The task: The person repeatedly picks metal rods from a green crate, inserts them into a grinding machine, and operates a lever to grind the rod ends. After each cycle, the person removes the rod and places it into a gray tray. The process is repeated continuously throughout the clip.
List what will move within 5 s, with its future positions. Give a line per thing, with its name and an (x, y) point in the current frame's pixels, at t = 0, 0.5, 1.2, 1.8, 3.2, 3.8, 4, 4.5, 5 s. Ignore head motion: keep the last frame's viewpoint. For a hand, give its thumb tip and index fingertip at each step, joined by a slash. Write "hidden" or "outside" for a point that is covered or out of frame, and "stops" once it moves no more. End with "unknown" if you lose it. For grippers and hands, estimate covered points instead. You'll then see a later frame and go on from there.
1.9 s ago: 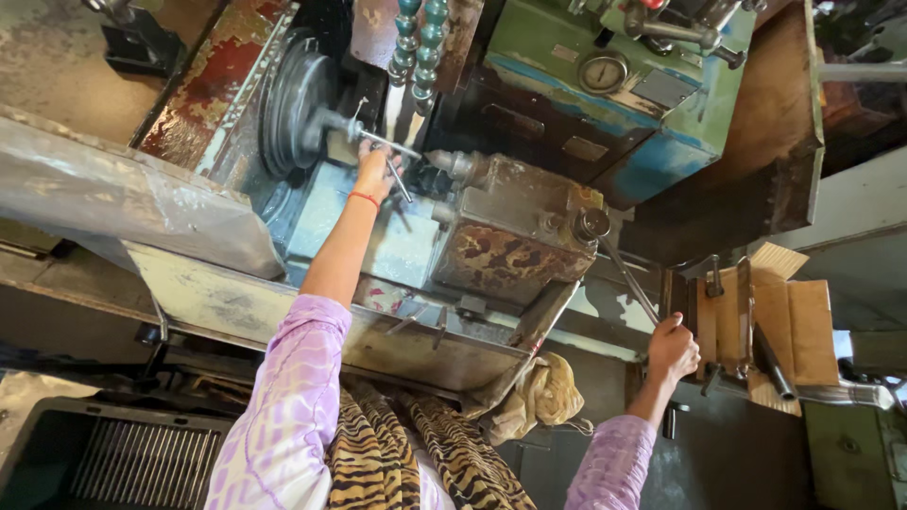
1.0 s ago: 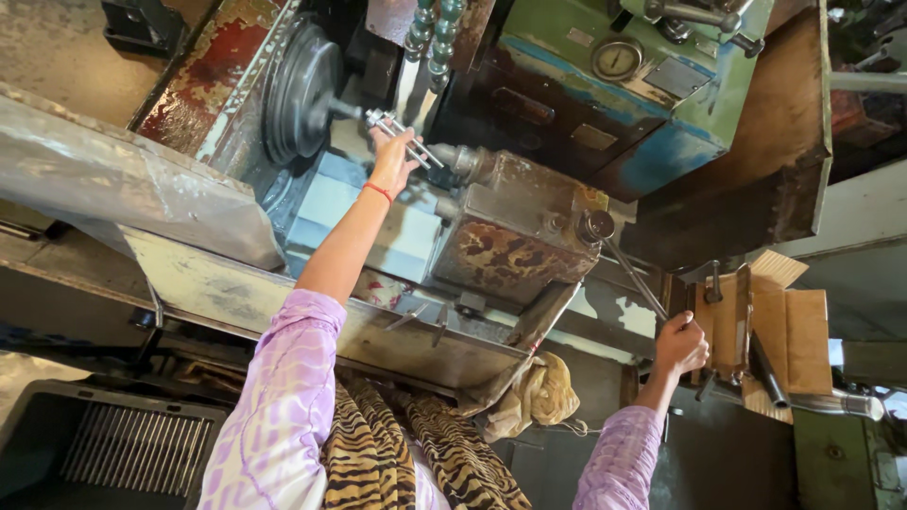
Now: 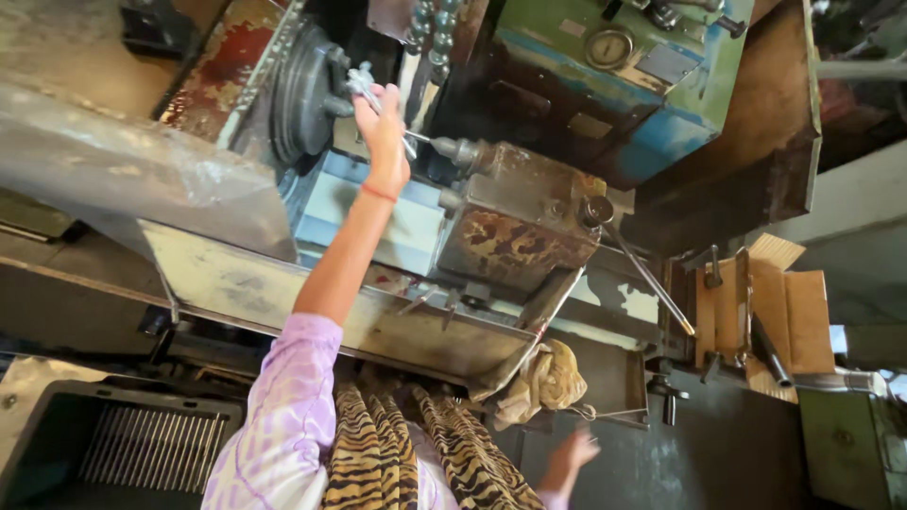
ring-shaped metal clamp: (360, 81) (264, 312) outside outside outside outside outside outside outside
steel rod: (388, 120) (264, 318) outside outside hidden hidden hidden hidden hidden
small hex key: hidden (517, 478) outside outside outside outside outside outside outside
left hand: (394, 88)/(382, 87) (296, 305)/(277, 329) (85, 490)/outside outside outside outside outside outside outside
right hand: (595, 411)/(590, 425) (521, 450)/(528, 447) outside outside outside outside outside outside outside

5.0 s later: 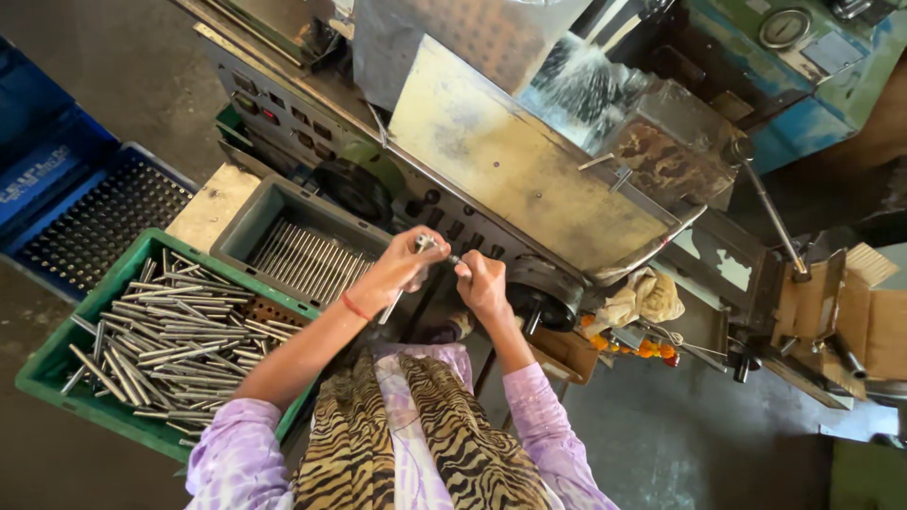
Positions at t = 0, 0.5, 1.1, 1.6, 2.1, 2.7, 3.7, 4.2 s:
ring-shaped metal clamp: (424, 244) (443, 258) (456, 247) (443, 260) (307, 272) (395, 205) hidden hidden
steel rod: (401, 286) (435, 266) (445, 270) (439, 266) (323, 301) (398, 245) (595, 88) (594, 84)
small hex key: (459, 264) (482, 283) (504, 277) (480, 298) (487, 326) (558, 259) hidden hidden
left hand: (446, 247)/(439, 247) (472, 264)/(460, 255) (480, 251)/(470, 254) (459, 260)/(455, 264) (302, 258)/(307, 280) (391, 191)/(387, 213) (616, 34)/(591, 33) (611, 36)/(600, 34)
right hand: (456, 262)/(463, 263) (483, 278)/(480, 274) (502, 285)/(524, 296) (468, 299)/(483, 316) (480, 325)/(483, 343) (552, 254)/(556, 271) (813, 212)/(804, 231) (811, 226)/(796, 248)

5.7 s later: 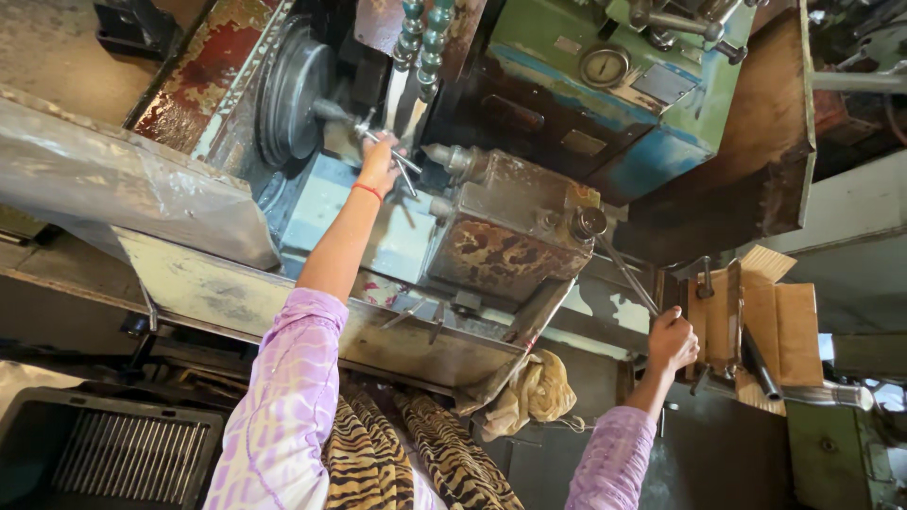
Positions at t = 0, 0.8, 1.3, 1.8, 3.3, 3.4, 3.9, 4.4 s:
steel lever handle: (631, 279) (630, 277) (630, 278) (627, 283) (633, 301) stops
ring-shaped metal clamp: (368, 132) (375, 126) (350, 123) (350, 122) hidden hidden hidden hidden
ring-shaped metal clamp: (360, 126) (368, 131) (341, 130) (341, 131) (80, 476) (44, 504) outside outside
steel rod: (390, 152) (401, 149) (376, 143) (377, 141) (90, 474) (55, 500) outside outside
steel rod: (401, 169) (407, 146) (384, 138) (385, 137) (290, 221) (290, 221) hidden hidden
small hex key: hidden hidden hidden hidden (132, 477) (102, 492) outside outside
left hand: (400, 123)/(389, 118) (407, 115)/(392, 115) (382, 113)/(357, 107) (381, 110)/(353, 103) (119, 432)/(112, 470) (86, 458)/(84, 495) outside (30, 509)/outside
right hand: (679, 298)/(670, 317) (680, 296)/(673, 317) (676, 300)/(668, 317) (667, 306)/(662, 323) (132, 462)/(132, 480) (101, 474)/(106, 493) outside outside

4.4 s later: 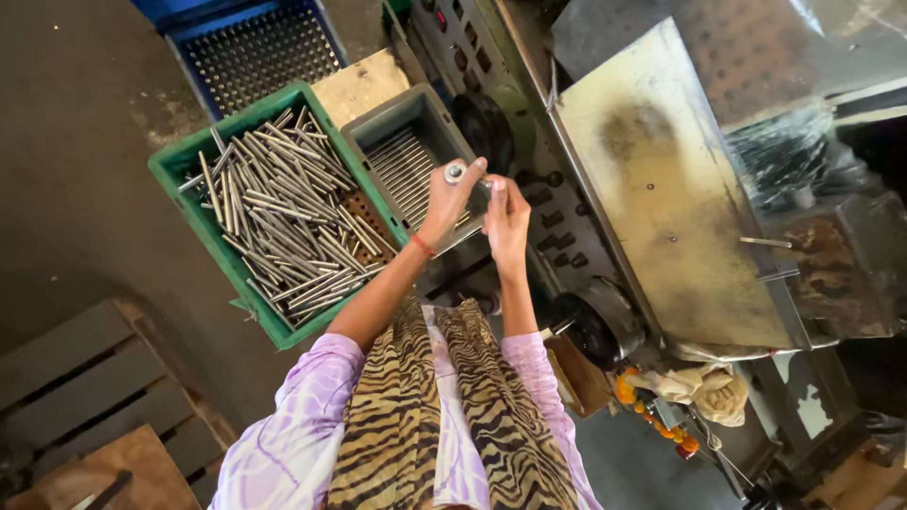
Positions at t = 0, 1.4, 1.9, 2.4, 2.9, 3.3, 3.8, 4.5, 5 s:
ring-shaped metal clamp: (455, 173) (552, 260) (521, 226) (537, 240) (550, 236) (553, 241) (556, 252) (591, 268) (599, 272)
steel rod: hidden hidden (473, 205) (526, 246) (505, 261) (511, 271) (507, 274) (576, 279) (555, 293)
small hex key: (490, 186) (576, 295) (548, 254) (563, 266) (572, 273) (579, 278) (576, 288) (602, 306) (606, 334)
left hand: (481, 162)/(472, 186) (404, 233)/(396, 227) (474, 207)/(477, 192) (545, 257)/(551, 232) (561, 256)/(559, 251) (566, 255)/(563, 252) (566, 263)/(563, 262) (607, 298)/(611, 280) (603, 289)/(610, 277)
right hand: (498, 182)/(485, 182) (566, 283)/(571, 281) (539, 252)/(543, 244) (581, 272)/(563, 262) (566, 276)/(567, 276) (575, 281)/(582, 280) (566, 284)/(579, 288) (602, 308)/(599, 303) (594, 353)/(595, 351)

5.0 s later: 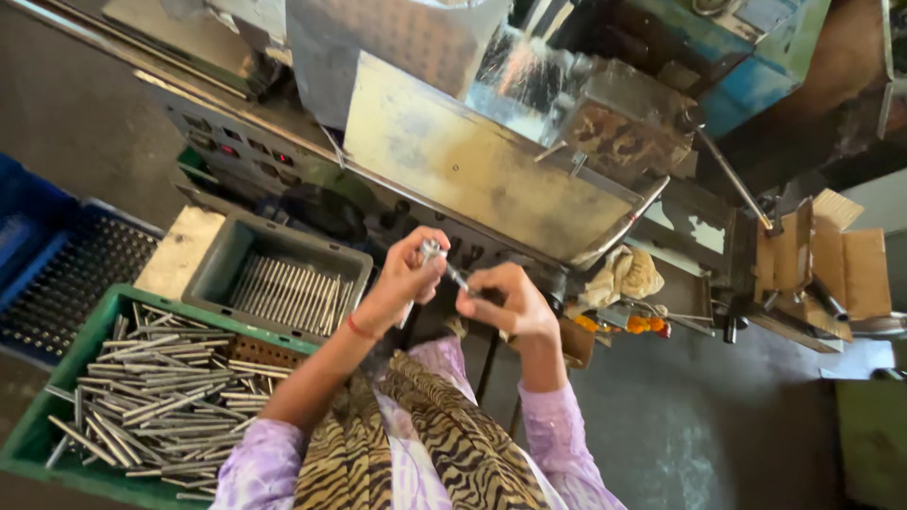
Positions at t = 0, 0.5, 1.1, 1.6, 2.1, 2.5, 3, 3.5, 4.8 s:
ring-shaped metal clamp: (429, 249) (428, 251) (423, 229) (518, 97) hidden hidden hidden (521, 26) (511, 22)
steel rod: (414, 289) (418, 278) (401, 269) (491, 134) (535, 79) (537, 74) (532, 77) (539, 66) (536, 36)
small hex key: (468, 290) (473, 270) (491, 247) hidden hidden hidden hidden hidden hidden
left hand: (445, 259)/(444, 247) (449, 257)/(442, 251) (435, 231)/(431, 228) (533, 100)/(530, 101) (550, 23)/(540, 24) (548, 24)/(539, 21) (542, 32)/(529, 21) (552, 29)/(539, 22) (541, 11)/(514, 6)
right hand: (468, 311)/(472, 309) (475, 273)/(471, 287) (485, 250)/(495, 253) (747, 154)/(743, 169) (772, 173)/(765, 196) (773, 183)/(763, 203) (775, 184)/(763, 204) (774, 186)/(762, 206) (762, 196)/(752, 216)

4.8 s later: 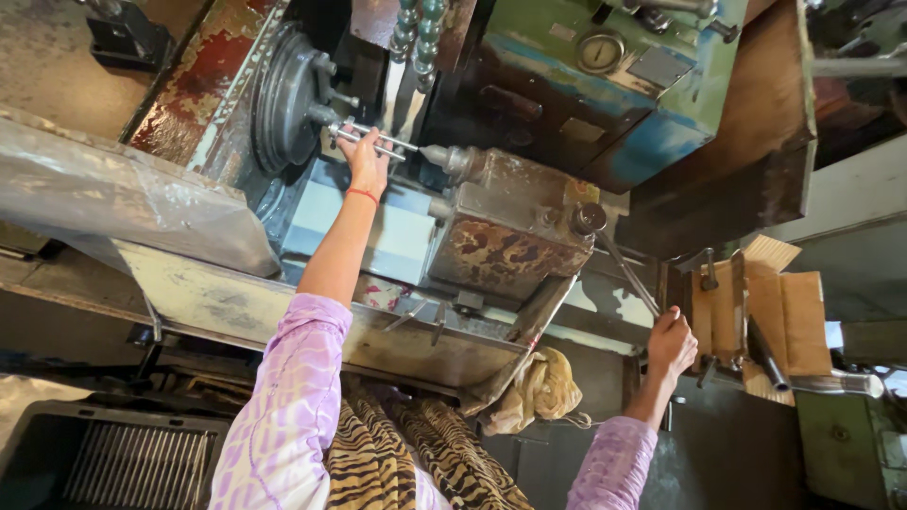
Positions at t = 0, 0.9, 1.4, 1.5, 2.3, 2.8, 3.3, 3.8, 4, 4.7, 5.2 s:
ring-shaped metal clamp: (335, 135) (330, 139) (329, 140) (329, 139) (302, 297) (166, 418) (129, 473) outside outside (89, 490) (225, 495)
steel rod: (368, 146) (367, 147) (365, 149) (366, 149) (298, 307) (118, 455) (132, 471) outside outside outside outside
small hex key: hidden hidden hidden hidden hidden hidden (272, 445) (123, 509) (133, 505) (175, 489) (284, 500)
left hand: (377, 116)/(347, 107) (362, 105)/(336, 106) (362, 110)/(337, 110) (360, 108)/(337, 111) (329, 307)/(316, 313) (189, 419)/(148, 428) (155, 448)/(146, 476) (71, 509)/outside outside outside outside
right hand: (673, 305)/(667, 320) (668, 321)/(672, 334) (659, 323)/(665, 333) (659, 328)/(676, 325) (535, 440)/(527, 447) (527, 435)/(517, 445) (274, 444)/(264, 449) (119, 497)/(131, 509) (113, 499)/outside (154, 487)/(158, 476) (276, 497)/(274, 487)

